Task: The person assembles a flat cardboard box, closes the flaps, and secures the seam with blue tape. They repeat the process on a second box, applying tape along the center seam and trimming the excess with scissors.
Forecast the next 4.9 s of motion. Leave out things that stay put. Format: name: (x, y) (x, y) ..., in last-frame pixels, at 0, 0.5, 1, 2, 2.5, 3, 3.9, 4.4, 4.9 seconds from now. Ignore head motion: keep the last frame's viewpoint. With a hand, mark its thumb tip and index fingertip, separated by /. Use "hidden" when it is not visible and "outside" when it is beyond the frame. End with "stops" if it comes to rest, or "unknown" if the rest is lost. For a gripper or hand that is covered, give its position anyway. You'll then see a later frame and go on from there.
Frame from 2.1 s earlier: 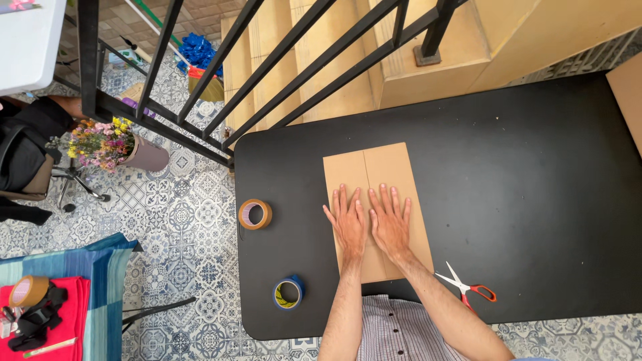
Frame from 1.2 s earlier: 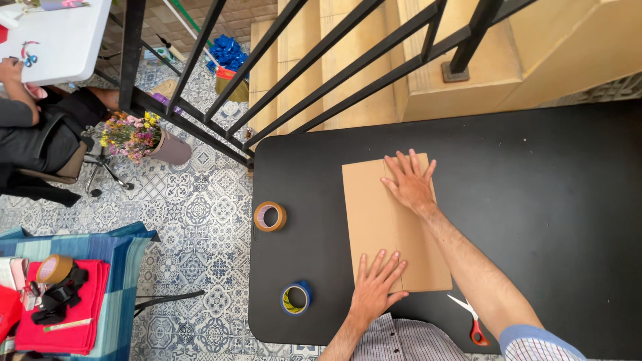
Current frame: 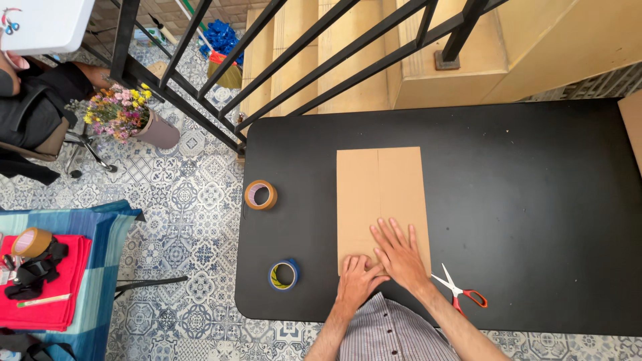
blue tape roll: (284, 274) (284, 274) (297, 240) (383, 214) (385, 215) (382, 210) (379, 197) (386, 199) (381, 188)
left hand: (389, 277)/(381, 267) (307, 279)/(290, 276) (305, 249)/(308, 253) (388, 234)/(390, 226) (389, 235)/(390, 230) (391, 227)/(388, 226) (380, 218)/(378, 218) (392, 217)/(385, 217) (387, 195)/(384, 203)
right hand: (375, 250)/(372, 226) (378, 253)/(373, 231) (379, 255)/(374, 231) (391, 214)/(391, 192) (392, 211)/(395, 210) (390, 218)/(396, 220) (382, 227)/(386, 230) (400, 157)/(406, 156) (391, 146)/(395, 146)

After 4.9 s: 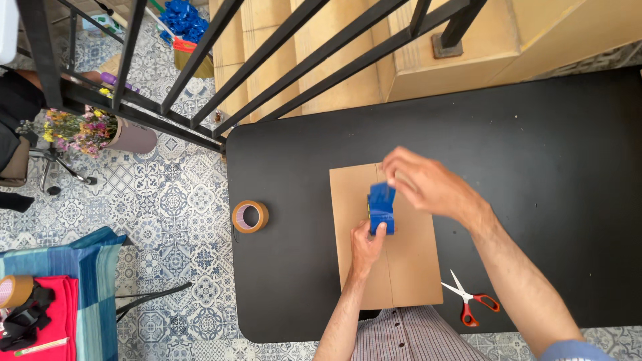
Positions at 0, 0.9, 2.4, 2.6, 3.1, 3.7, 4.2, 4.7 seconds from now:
blue tape roll: (380, 217) (382, 207) (383, 210) (382, 211) (379, 212) (382, 223) (383, 237) (384, 251)
left hand: (388, 223)/(386, 232) (384, 201)/(396, 218) (385, 216)/(398, 232) (390, 217)/(392, 233) (402, 291)/(384, 251) (393, 319)/(394, 288) stops
right hand: (390, 183)/(395, 184) (376, 144)/(379, 150) (379, 139)/(375, 167) (404, 137)/(394, 159) (374, 239)/(376, 212) (375, 245)/(376, 229) (378, 255)/(378, 244) (378, 263)/(379, 253)

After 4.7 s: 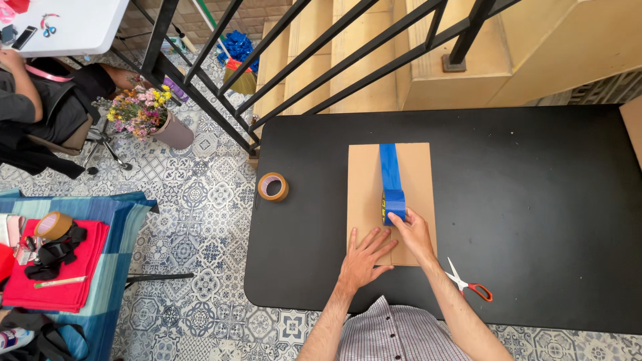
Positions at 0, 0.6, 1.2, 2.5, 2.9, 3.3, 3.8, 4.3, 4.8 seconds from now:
blue tape roll: (393, 207) (395, 216) (396, 224) (399, 255) (401, 260) (405, 276) (408, 282) (410, 294) (402, 293)
left hand: (395, 269)/(397, 242) (396, 267)/(399, 240) (396, 265)/(397, 240) (392, 263)/(391, 240) (391, 261)/(393, 238) (387, 259)/(392, 235) (393, 256)/(393, 232) (384, 255)/(392, 235) (383, 230)/(383, 212)
right hand: (387, 214)/(389, 210) (384, 227)/(388, 221) (390, 223)/(391, 227) (395, 251)/(392, 257) (393, 266)/(392, 260) (400, 270)/(395, 273) (401, 283)/(398, 282) (403, 289)/(397, 294) (395, 291)/(389, 294)

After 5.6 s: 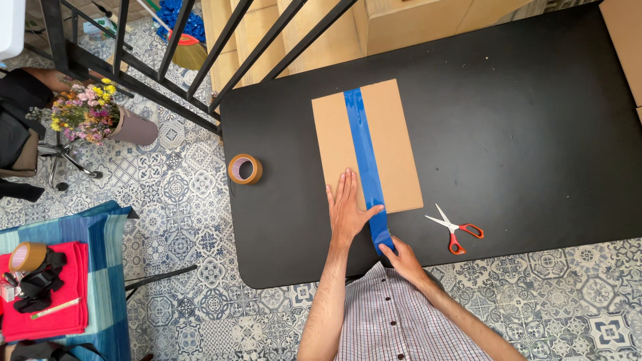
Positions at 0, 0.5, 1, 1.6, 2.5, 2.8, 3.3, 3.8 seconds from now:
orange-handled scissors: (452, 228) (452, 228) (455, 228) (444, 244) (410, 224) (411, 224) (411, 225) (411, 233)
left hand: (384, 207)/(354, 172) (389, 215)/(356, 174) (388, 212)/(356, 174) (385, 246)/(380, 237) (388, 244)/(385, 234) (388, 244)/(389, 235) (388, 245)/(390, 240) (383, 255)/(383, 250)
right hand: (378, 244)/(378, 245) (390, 242)/(389, 230) (461, 245)/(469, 230) (452, 263)/(447, 247) (423, 240)/(425, 228) (423, 239)/(424, 229) (425, 236)/(422, 230) (424, 245)/(423, 239)

